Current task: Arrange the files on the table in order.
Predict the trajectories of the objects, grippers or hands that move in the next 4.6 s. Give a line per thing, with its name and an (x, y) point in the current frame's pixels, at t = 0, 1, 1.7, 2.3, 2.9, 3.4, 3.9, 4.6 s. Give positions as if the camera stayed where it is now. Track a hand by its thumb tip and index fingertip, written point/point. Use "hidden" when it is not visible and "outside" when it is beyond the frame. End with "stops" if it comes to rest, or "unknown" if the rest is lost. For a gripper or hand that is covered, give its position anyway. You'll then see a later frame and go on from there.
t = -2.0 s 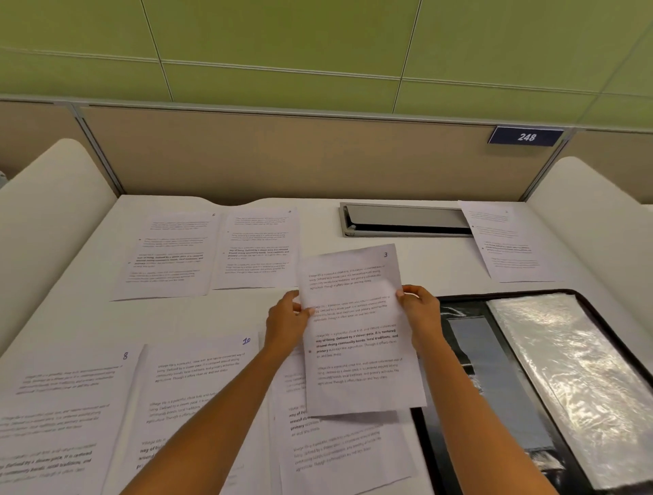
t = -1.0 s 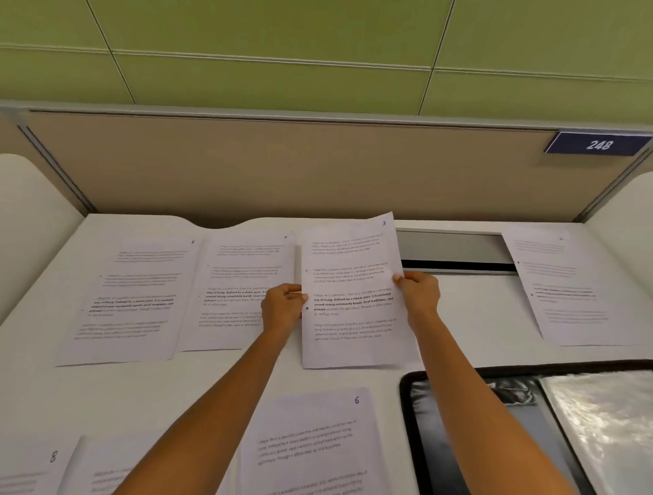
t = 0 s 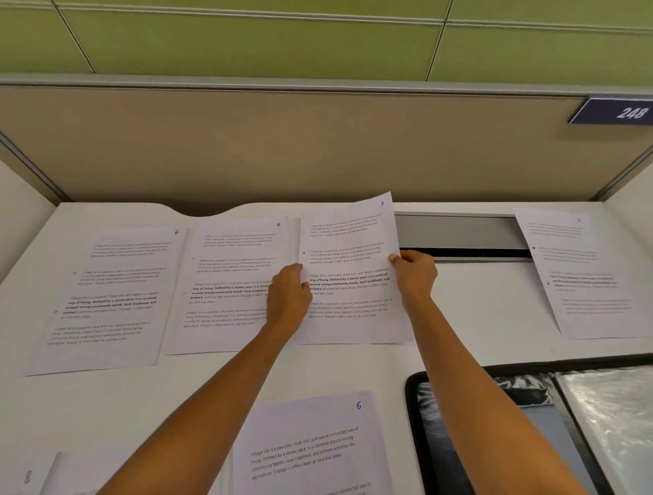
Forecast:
printed sheet numbered 6: (311, 464) (311, 464) (311, 464) (311, 464) (339, 479) (344, 480) (345, 491) outside
left hand: (305, 281)/(297, 264) (312, 283)/(303, 264) (316, 306)/(310, 284) (288, 402)/(284, 377) outside/(291, 430) outside/(293, 433) outside/(294, 439) outside/(281, 437)
right hand: (394, 255)/(392, 257) (395, 257)/(396, 258) (410, 264)/(424, 259) (388, 372)/(395, 367) (371, 485)/(391, 467) (393, 486)/(398, 482) (382, 492)/(388, 493) (412, 494)/(408, 487)

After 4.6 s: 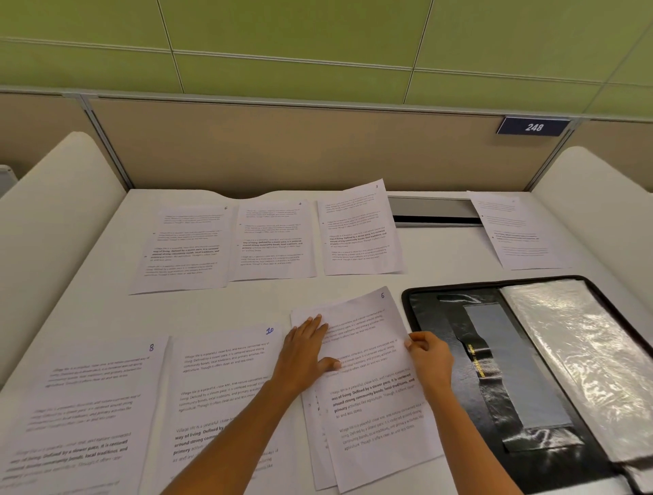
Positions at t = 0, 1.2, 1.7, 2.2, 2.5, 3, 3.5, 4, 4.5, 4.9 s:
printed sheet numbered 6: (369, 383) (292, 315) (192, 297) (160, 277) (158, 266) (140, 267) (142, 266) (142, 266) (142, 266) (152, 262)
printed sheet numbered 5: (184, 248) (184, 248) (184, 248) (184, 248) (184, 248) (184, 248) (192, 245) (200, 245) (207, 243) (211, 242)
left hand: (342, 357)/(325, 316) (237, 304)/(235, 300) (120, 280)/(120, 278) (89, 252)/(89, 252) (92, 248)/(83, 242) (143, 264)/(125, 249) (176, 259)/(164, 240) (215, 268)/(205, 247) (220, 265)/(215, 247) (223, 260)/(216, 246)
right hand: (411, 341)/(408, 339) (329, 289)/(327, 283) (220, 267)/(220, 261) (182, 256)/(181, 251) (180, 246)/(179, 241) (162, 239)/(168, 237) (210, 244)/(216, 236) (248, 257)/(256, 244) (252, 256)/(262, 243) (247, 251)/(257, 236)

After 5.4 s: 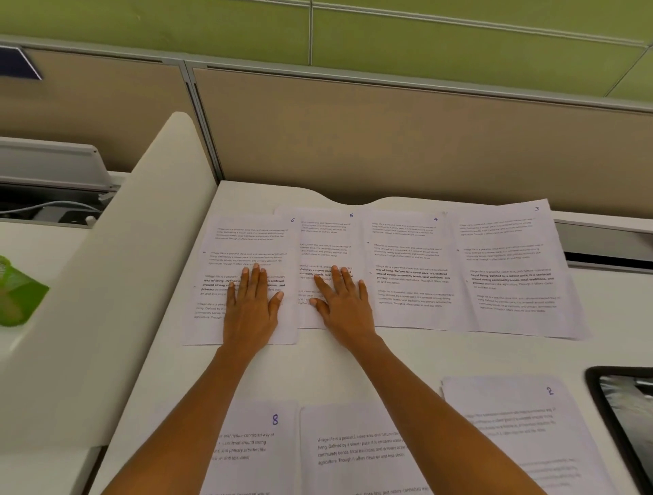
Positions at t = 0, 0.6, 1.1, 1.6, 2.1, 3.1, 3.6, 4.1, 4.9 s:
printed sheet numbered 6: (246, 278) (241, 271) (240, 267) (222, 245) stops
printed sheet numbered 2: (531, 444) (531, 444) (531, 444) (531, 444) (531, 444) outside outside (617, 466) outside
left hand: (280, 292)/(257, 270) (269, 287)/(250, 264) (270, 282)/(248, 257) (322, 304)/(298, 273) (455, 383)/(411, 329) outside/(508, 422) outside/(510, 412) (562, 418)/(491, 368) (616, 275)/(603, 270)
right hand: (315, 298)/(321, 272) (315, 298)/(321, 270) (312, 296)/(321, 270) (330, 305)/(333, 278) (437, 369)/(432, 336) (606, 460)/(604, 452) (643, 469)/(643, 476) outside outside

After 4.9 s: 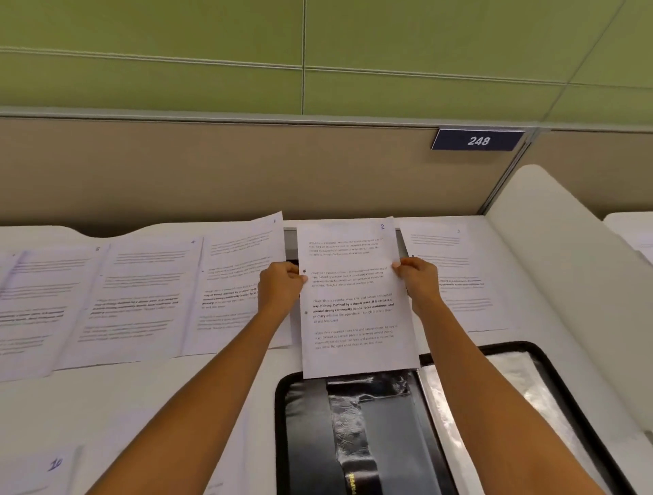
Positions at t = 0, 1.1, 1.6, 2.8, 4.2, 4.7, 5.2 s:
printed sheet numbered 2: (353, 296) (354, 285) (356, 288) (354, 276) stops
printed sheet numbered 7: (173, 459) (173, 459) (173, 459) (173, 459) outside outside outside
left hand: (305, 278)/(301, 275) (331, 284)/(322, 254) (335, 295)/(325, 261) (188, 388)/(183, 352) outside/(133, 492) outside outside
right hand: (394, 265)/(394, 264) (387, 256)/(393, 253) (395, 267)/(395, 261) (286, 352)/(292, 341) outside outside (252, 473)/(253, 466)

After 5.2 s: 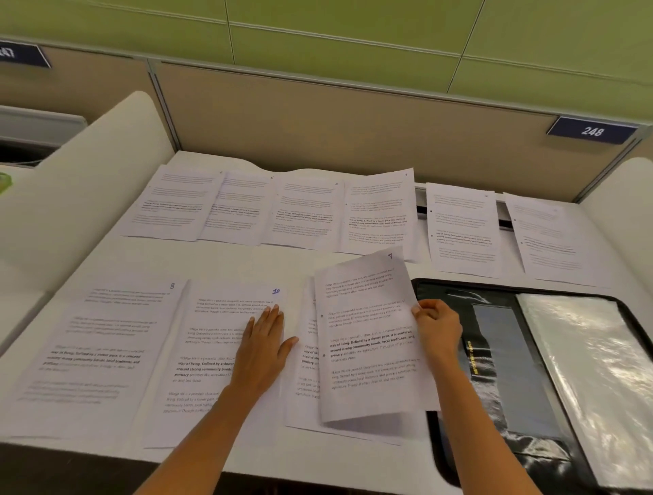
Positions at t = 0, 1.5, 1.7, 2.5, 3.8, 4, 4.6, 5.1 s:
printed sheet numbered 7: (369, 333) (104, 353) (106, 355) (95, 354) (82, 350) stops
printed sheet numbered 9: (308, 373) (308, 373) (308, 373) (308, 373) (308, 373) (308, 373) (338, 351) (343, 327)
left hand: (297, 334)/(279, 320) (24, 324)/(23, 312) (45, 324)/(27, 301) (111, 338)/(108, 310) (300, 344)/(296, 311) (314, 339)/(307, 308) (305, 339)/(292, 322) (307, 317)/(291, 292)
right hand: (418, 309)/(417, 307) (143, 329)/(145, 330) (142, 329)/(144, 330) (145, 330)/(150, 327) (361, 340)/(375, 333) (367, 337)/(388, 331) (373, 344)/(405, 339) (398, 320)/(392, 325)

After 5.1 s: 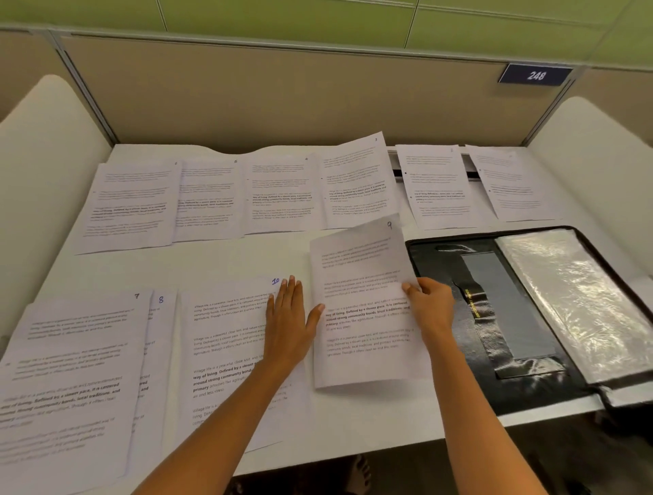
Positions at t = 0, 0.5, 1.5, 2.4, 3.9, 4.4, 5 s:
printed sheet numbered 7: (71, 388) (71, 388) (71, 388) (71, 388) (60, 395) (47, 396) (46, 402)
printed sheet numbered 9: (367, 302) (310, 296) (212, 362) (255, 357) stops
printed sheet numbered 10: (243, 362) (243, 362) (301, 349) (373, 344) stops
left hand: (321, 300)/(295, 279) (267, 283)/(270, 282) (172, 340)/(170, 342) (218, 335)/(203, 322) (103, 377)/(81, 351) (109, 374)/(88, 349) (251, 334)/(234, 311)
right hand: (407, 284)/(403, 290) (355, 275)/(352, 276) (308, 354)/(315, 316) (375, 349)/(376, 316) (140, 405)/(150, 351) (145, 399)/(163, 344) (283, 354)/(293, 312)

